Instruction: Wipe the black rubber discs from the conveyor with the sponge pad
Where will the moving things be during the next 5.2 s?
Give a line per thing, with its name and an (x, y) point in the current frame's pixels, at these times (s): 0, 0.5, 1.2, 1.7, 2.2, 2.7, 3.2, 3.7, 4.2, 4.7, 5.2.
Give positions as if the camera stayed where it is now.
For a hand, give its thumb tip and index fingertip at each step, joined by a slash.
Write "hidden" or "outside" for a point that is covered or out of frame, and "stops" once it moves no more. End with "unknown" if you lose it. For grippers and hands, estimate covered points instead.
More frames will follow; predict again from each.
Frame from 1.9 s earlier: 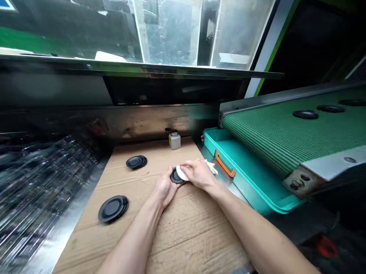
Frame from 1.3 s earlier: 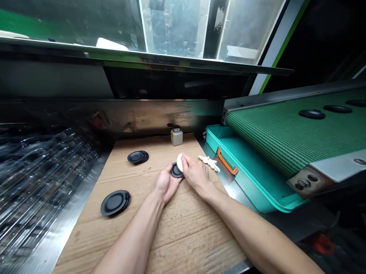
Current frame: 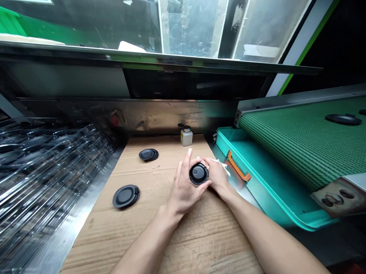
white sponge pad: (199, 161) (199, 158) (185, 172) (197, 161) (191, 182) (202, 162) (201, 164) stops
black rubber disc: (198, 174) (188, 169) (181, 172) (182, 169) (185, 169) (187, 172) (200, 174) (199, 175) (184, 180) (140, 153) (144, 151)
left hand: (207, 182)/(191, 151) (187, 162)/(190, 158) (178, 162)/(186, 162) (176, 162)/(183, 162) (182, 163)/(187, 163) (181, 162)/(189, 164) (212, 184)/(193, 153) (211, 183)/(195, 155) (194, 186)/(185, 173) (148, 159)/(144, 141) (149, 156)/(147, 141)
right hand: (201, 161)/(200, 162) (203, 157)/(204, 152) (188, 169)/(188, 158) (196, 163)/(198, 154) (191, 174)/(188, 173) (203, 160)/(202, 156) (201, 165)/(199, 159) (201, 165)/(199, 159) (200, 164)/(199, 160) stops

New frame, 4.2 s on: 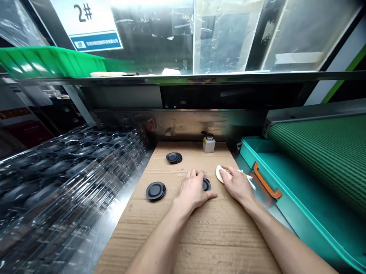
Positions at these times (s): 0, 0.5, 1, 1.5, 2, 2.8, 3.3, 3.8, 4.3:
black rubber disc: (206, 184) (169, 155) (171, 154) (175, 153) (175, 151) (173, 151) (169, 158) (183, 175) (185, 172)
left hand: (216, 191)/(207, 177) (176, 160)/(173, 145) (175, 158)/(173, 145) (180, 160)/(178, 149) (179, 158)/(179, 148) (178, 157)/(176, 148) (177, 164)/(175, 153) (175, 164)/(190, 166) (179, 163)/(192, 165)

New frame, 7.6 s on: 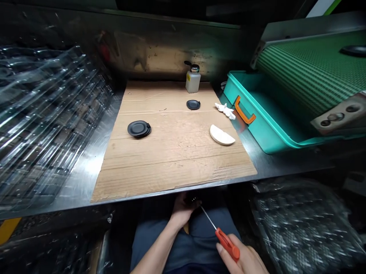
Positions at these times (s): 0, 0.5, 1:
left hand: (201, 201)/(195, 190) (193, 194)/(191, 190) (182, 190)/(191, 191)

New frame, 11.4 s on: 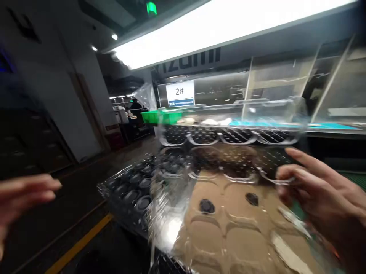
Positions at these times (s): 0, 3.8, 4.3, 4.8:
white sponge pad: (289, 255) (289, 255) (289, 255) (282, 238)
clear plastic tray: (229, 190) (163, 173) stops

